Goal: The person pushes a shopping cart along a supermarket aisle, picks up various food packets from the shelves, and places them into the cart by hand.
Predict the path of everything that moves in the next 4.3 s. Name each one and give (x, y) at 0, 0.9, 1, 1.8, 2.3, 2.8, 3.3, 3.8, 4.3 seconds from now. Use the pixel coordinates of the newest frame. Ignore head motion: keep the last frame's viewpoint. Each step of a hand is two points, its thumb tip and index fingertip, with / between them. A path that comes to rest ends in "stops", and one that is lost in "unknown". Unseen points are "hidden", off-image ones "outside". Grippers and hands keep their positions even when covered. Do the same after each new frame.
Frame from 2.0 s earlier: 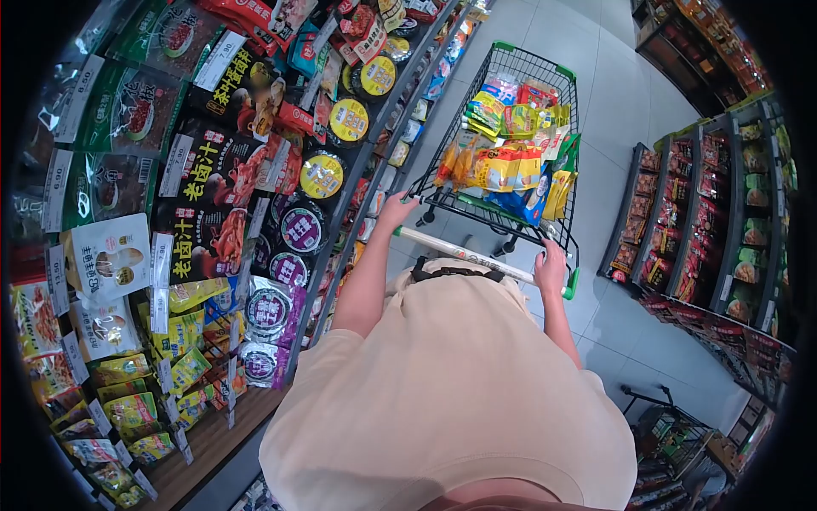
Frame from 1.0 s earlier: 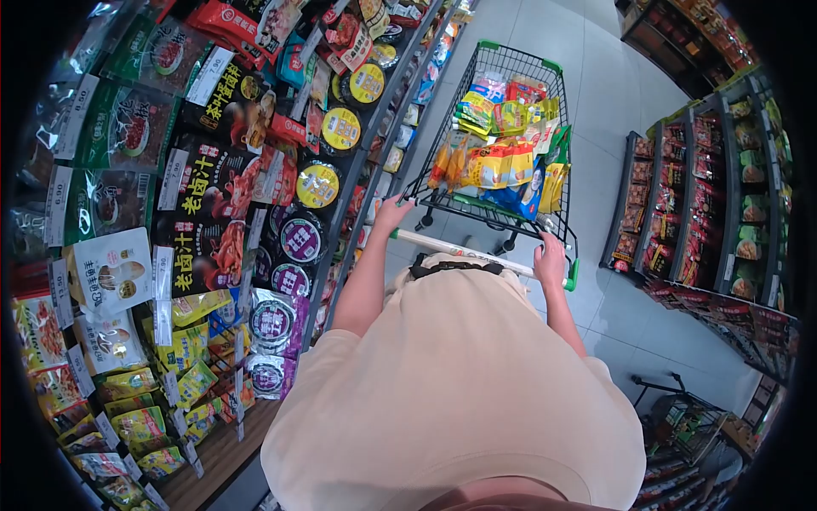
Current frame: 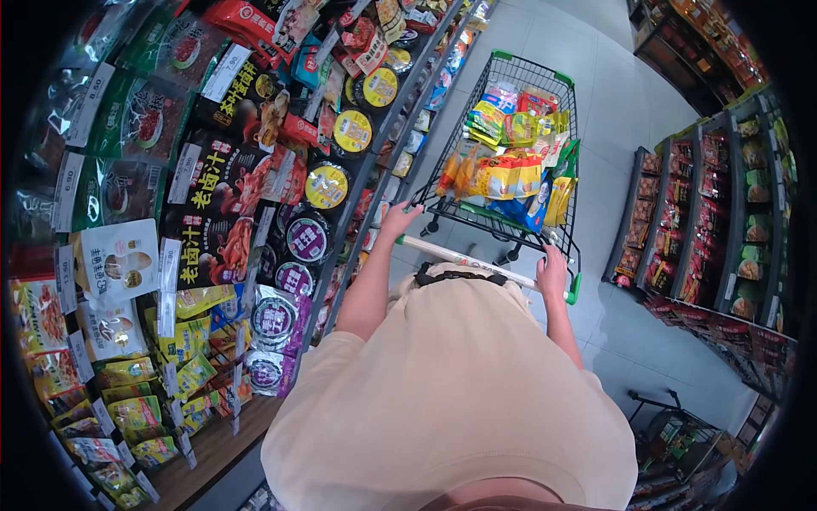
shopping cart with green trim: (508, 167) (492, 176) (488, 178) (432, 174) stops
left hand: (421, 209)/(412, 203) (288, 277)/(283, 266) (262, 298)/(257, 287) (189, 279)/(180, 279) (180, 270)/(171, 268) (192, 275)/(177, 276) (186, 284)/(172, 285) (187, 287)/(177, 285) (195, 293)/(186, 292)
right hand: (543, 260)/(545, 247) (433, 212)/(424, 202) (408, 211)/(397, 200) (215, 252)/(199, 223) (198, 228)/(187, 211) (191, 223)/(186, 218) (193, 226)/(188, 221) (191, 233)/(188, 227) (199, 235)/(197, 226)

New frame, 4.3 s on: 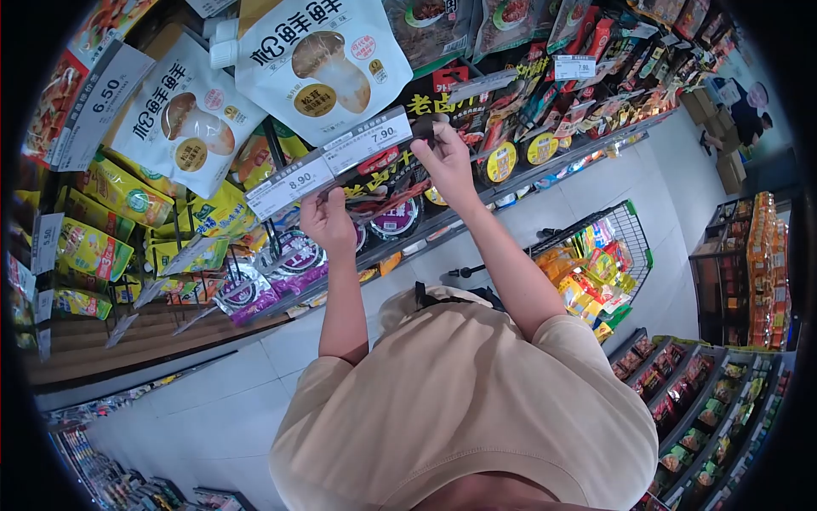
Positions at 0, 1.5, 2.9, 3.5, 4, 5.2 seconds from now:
black braising sauce packet: (380, 171) (624, 259) (638, 262) (637, 267) stops
left hand: (335, 189)/(321, 176) (643, 248)/(649, 247) (585, 228)/(587, 217) (586, 228)/(587, 218) (581, 230)/(578, 219) (398, 151)/(387, 135)
right hand: (413, 145)/(417, 133) (624, 280)/(624, 270) (639, 270)/(638, 268) (639, 276)/(639, 276) (639, 298)/(641, 298) (525, 296)/(522, 288)

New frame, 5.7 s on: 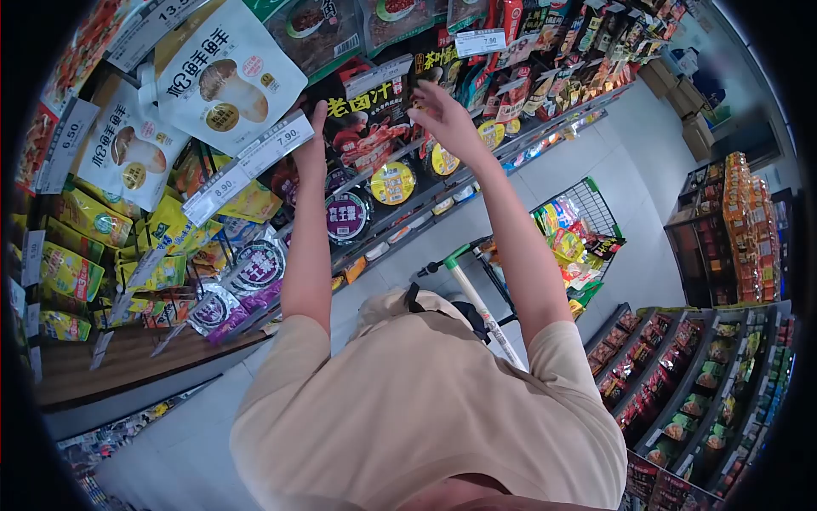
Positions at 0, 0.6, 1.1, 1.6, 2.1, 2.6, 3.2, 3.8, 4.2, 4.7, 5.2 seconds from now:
black braising sauce packet: (370, 120) (373, 117) (377, 118) (383, 123) (437, 147) (541, 224) (600, 209) (597, 238) stops
left hand: (324, 107)/(302, 99) (323, 92)/(308, 90) (340, 101)/(335, 95) (349, 119)/(345, 113) (394, 141)/(387, 131) (548, 191)/(555, 188) (599, 197)/(602, 182) (533, 213)/(529, 211) stops
right hand: (413, 115)/(423, 86) (394, 76)/(396, 54) (401, 72)/(402, 67) (420, 100)/(424, 94) (478, 150)/(494, 149) (563, 249)/(557, 238) (599, 225)/(599, 217) (599, 248)/(596, 248) (602, 239)/(599, 239) (600, 249)/(599, 250) (598, 252)/(600, 254)

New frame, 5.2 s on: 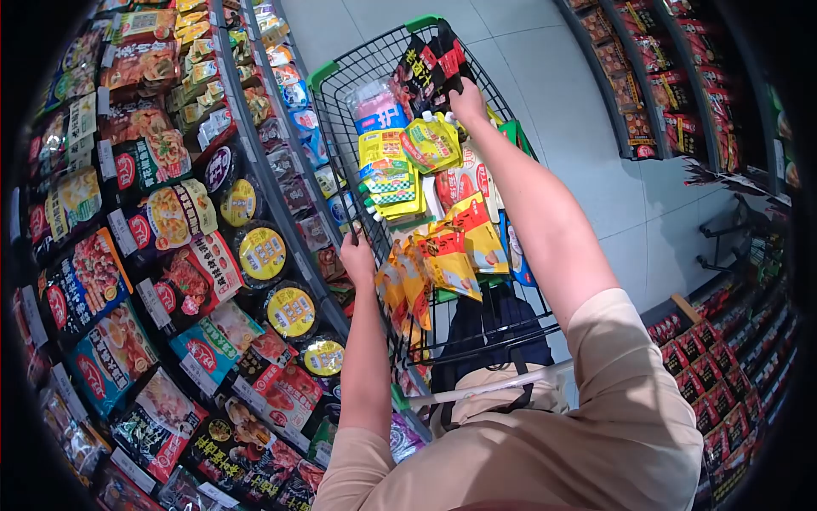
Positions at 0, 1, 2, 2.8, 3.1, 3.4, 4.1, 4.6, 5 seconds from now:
shopping cart with green trim: (434, 201) (453, 235) (447, 192) (426, 164) stops
left hand: (359, 234)/(361, 233) (397, 355)/(377, 339) (370, 328)/(355, 309) (279, 480)/(264, 477) (247, 487)/(241, 488) (241, 480)/(235, 482) (236, 474)/(232, 473) (240, 478)/(235, 478) (242, 480)/(238, 479)
right hand: (451, 91)/(457, 78) (571, 336)/(572, 324) (574, 282)/(573, 268) (255, 465)/(234, 459) (220, 463)/(188, 449) (214, 457)/(183, 441) (208, 465)/(203, 457) (212, 470)/(193, 456) (218, 473)/(204, 461)

